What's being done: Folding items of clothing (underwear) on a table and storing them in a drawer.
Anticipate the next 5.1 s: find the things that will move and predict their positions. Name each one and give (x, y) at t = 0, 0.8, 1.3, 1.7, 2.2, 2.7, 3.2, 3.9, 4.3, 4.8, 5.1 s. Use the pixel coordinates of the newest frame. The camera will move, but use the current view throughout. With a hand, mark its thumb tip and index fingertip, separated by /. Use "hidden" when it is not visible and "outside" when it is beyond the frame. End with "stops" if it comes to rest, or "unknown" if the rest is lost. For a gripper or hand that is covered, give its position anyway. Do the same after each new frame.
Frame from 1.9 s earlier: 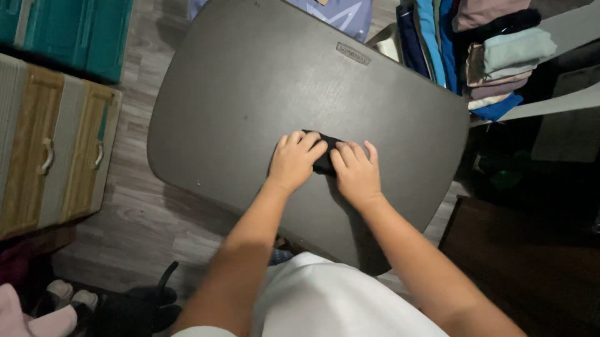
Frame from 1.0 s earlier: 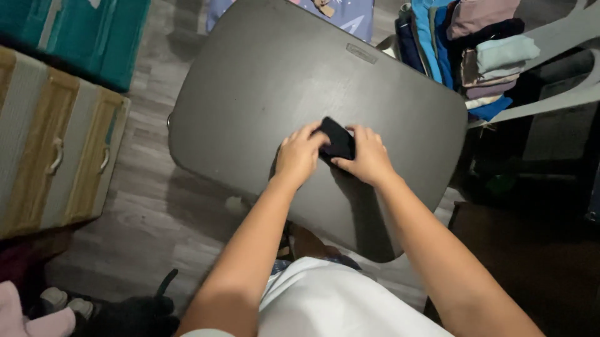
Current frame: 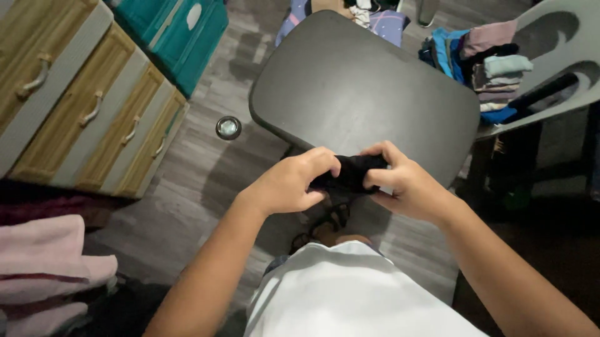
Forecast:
black underwear: (350, 174) (421, 230) (549, 256) (575, 209) (557, 132) (505, 81) (486, 93) (486, 95) (491, 97) (485, 102) (484, 106)
peach underwear: (497, 88) (497, 88) (497, 88) (497, 88) (497, 88) hidden hidden (461, 86) (473, 85) (476, 89) (477, 92)
left hand: (321, 195)/(334, 177) (409, 251)/(399, 238) (528, 282)/(533, 266) (596, 222)/(565, 186) (558, 118)/(548, 114) (501, 76)/(483, 74) (492, 81)/(452, 93) (487, 92)/(459, 93) (489, 93)/(465, 95) (487, 93)/(460, 95) (483, 101)/(459, 100)
right hand: (375, 199)/(370, 188) (431, 252)/(435, 243) (552, 264)/(562, 255) (586, 197)/(577, 201) (584, 115)/(562, 121) (518, 71)/(516, 80) (499, 83)/(489, 94) (492, 89)/(486, 89) (499, 91)/(491, 91) (490, 100)/(486, 96) (494, 103)/(488, 96)

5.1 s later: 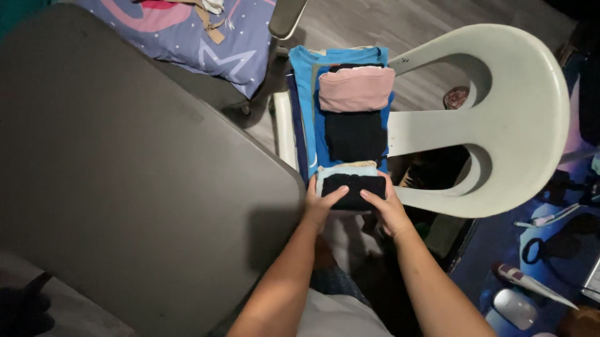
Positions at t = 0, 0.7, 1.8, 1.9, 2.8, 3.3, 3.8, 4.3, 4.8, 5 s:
black underwear: (353, 192) (265, 301) outside outside outside outside outside outside outside outside
pale blue and grey underwear: (345, 172) outside hidden hidden outside outside outside outside outside outside
peach underwear: (354, 165) (243, 246) hidden hidden outside outside outside outside outside outside
lilac underwear: hidden (331, 257) outside outside outside outside outside outside outside outside
left hand: (346, 190)/(330, 170) (247, 310)/(225, 253) outside outside outside outside outside outside outside outside
right hand: (363, 193)/(371, 170) (391, 249)/(344, 216) outside outside outside outside outside outside outside outside

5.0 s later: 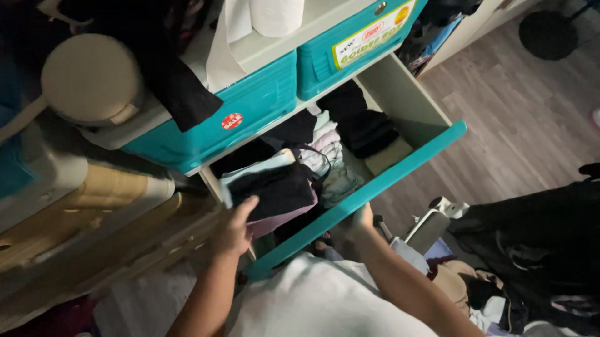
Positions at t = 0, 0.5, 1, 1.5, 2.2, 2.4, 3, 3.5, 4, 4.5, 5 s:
black underwear: (270, 192) (325, 196) (347, 187) (346, 187) (335, 169) (344, 171) (353, 169) (340, 164) (332, 180) (348, 145) (352, 142)
pale blue and grey underwear: (255, 169) (311, 176) (327, 157) (334, 154) (320, 164) (324, 172) (335, 178) (319, 185) (298, 193) (313, 179) (320, 184)
peach underwear: (291, 170) (316, 166) (324, 192) (323, 180) (314, 177) (313, 177) (318, 182) (297, 193) (274, 204) (280, 193) (301, 189)
lilac underwear: (279, 220) (303, 220) (319, 208) (314, 191) (304, 186) (299, 185) (300, 190) (284, 208) (259, 219) (266, 206) (289, 202)
cream and white underwear: hidden hidden (309, 222) (298, 190) (287, 188) (283, 186) (286, 189) (278, 225) (280, 225) stops
left hand: (250, 201)/(249, 187) (312, 201)/(297, 164) (302, 216)/(301, 162) (311, 190)/(310, 172) (307, 191)/(307, 173) (304, 190)/(306, 170) (298, 197)/(308, 184) (280, 189)/(304, 183) (279, 190)/(301, 185) (269, 199)/(291, 194) (277, 203)/(298, 198)
right hand: (362, 194)/(347, 197) (331, 208)/(339, 151) (345, 199)/(329, 180) (347, 179)/(329, 178) (335, 177)/(341, 167) (336, 182)/(351, 160) (349, 175)/(356, 163) (335, 172)/(339, 169) (333, 177)/(340, 160) (338, 164)/(331, 150) (342, 162)/(339, 153)

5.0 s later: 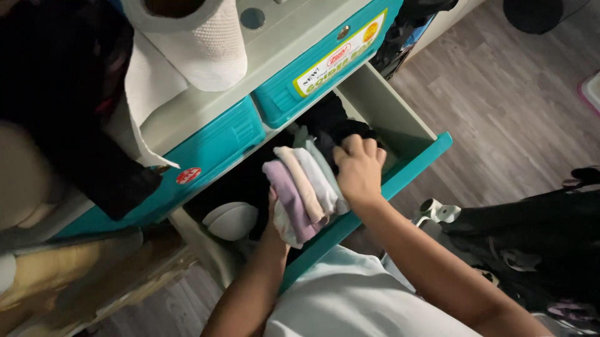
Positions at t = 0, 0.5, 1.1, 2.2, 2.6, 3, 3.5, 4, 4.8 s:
black underwear: (349, 136) (344, 129) (341, 118) hidden hidden hidden hidden hidden hidden
pale blue and grey underwear: (321, 178) (297, 190) (299, 187) (331, 189) (348, 204) (330, 125) (334, 145) (334, 136) (359, 149)
peach underwear: (300, 184) (272, 203) (273, 196) (303, 188) (311, 198) (300, 204) (285, 186) (296, 191) (302, 203)
lilac underwear: (289, 199) (259, 219) (260, 213) (284, 197) (284, 212) (276, 223) (266, 203) (278, 207) (285, 219)
cream and white underwear: (284, 225) (273, 228) (258, 233) (275, 216) (272, 227) (265, 238) (257, 225) (264, 226) (268, 235)
left hand: (276, 202)/(298, 194) (270, 205)/(292, 200) (264, 213)/(286, 208) (272, 217)/(291, 214) (273, 215)/(292, 213) (260, 215)/(280, 213) (234, 215)/(256, 213) (228, 218)/(250, 217) (265, 189)/(286, 190)
right hand: (339, 159)/(335, 149) (353, 130)/(344, 115) (350, 136)/(337, 135) (348, 179)/(315, 176) (372, 203)/(345, 191) (340, 121)/(331, 114) (344, 148)/(334, 140) (330, 110)/(325, 103) (325, 123)/(319, 104)

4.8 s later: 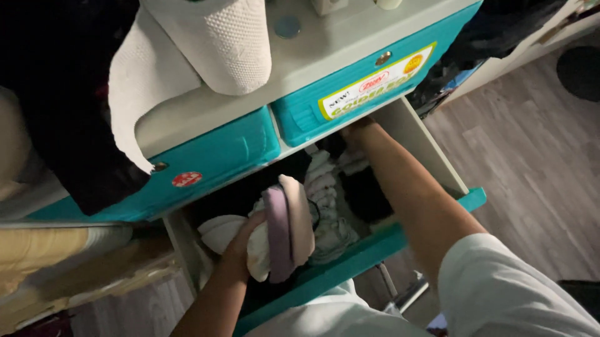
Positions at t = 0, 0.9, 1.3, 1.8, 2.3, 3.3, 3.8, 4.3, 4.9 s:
peach underwear: (298, 218) (349, 188) (349, 176) (349, 163) (336, 195) (340, 234) (347, 247) (352, 160) (347, 136)
lilac underwear: (278, 233) (339, 203) (351, 200) (346, 201) (330, 198) (321, 230) (320, 254) (295, 258) (295, 249)
cream and white underwear: (259, 247) (313, 216) (321, 208) (312, 217) (302, 220) (287, 242) (286, 261) (266, 273) (267, 266)
left hand: (263, 199)/(283, 203) (313, 189)/(328, 191) (326, 181)/(331, 189) (313, 191)/(318, 194) (305, 189)/(318, 190) (294, 217)/(316, 211) (303, 235)/(305, 240) (274, 240)/(282, 236) (276, 234)/(281, 234)
right hand: (332, 136)/(328, 116) (334, 190)/(340, 164) (339, 184)/(335, 176) (339, 182)/(336, 182) (336, 173)/(331, 171) (349, 245)/(341, 228) (342, 264)/(329, 254) (364, 164)/(351, 145) (363, 145)/(347, 137)

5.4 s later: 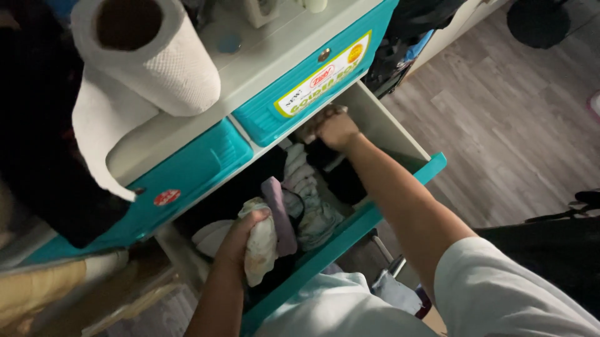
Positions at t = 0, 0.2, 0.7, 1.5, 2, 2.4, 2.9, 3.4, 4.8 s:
peach underwear: (317, 124) (318, 119) (332, 111) (332, 111) (332, 111) (332, 111) (332, 111) (332, 111) hidden
lilac underwear: (279, 216) (284, 206) (333, 184) (362, 159) (329, 136) (332, 98) (334, 119) (306, 116) hidden
cream and white underwear: (259, 243) (265, 235) (308, 206) (358, 206) (378, 191) (373, 161) (325, 102) hidden hidden
wide teal plastic drawer: (341, 243) (341, 243) (341, 243) (341, 243) (341, 243) (341, 243) (341, 243) (328, 247) (272, 224)
left hand: (262, 210)/(270, 208) (267, 204)/(272, 204) (315, 178)/(318, 179) (336, 171)/(350, 169) (336, 131)/(317, 122) (333, 103)/(326, 89) (332, 132)/(318, 111) (219, 313)/(172, 271) (189, 299)/(98, 297)
right hand: (321, 134)/(316, 130) (324, 140)/(319, 136) (341, 167)/(337, 152) (353, 206)/(360, 183) (378, 191)/(382, 176) (378, 158)/(382, 148) (337, 79)/(328, 80) (430, 175)/(454, 163) (341, 185)/(399, 140)

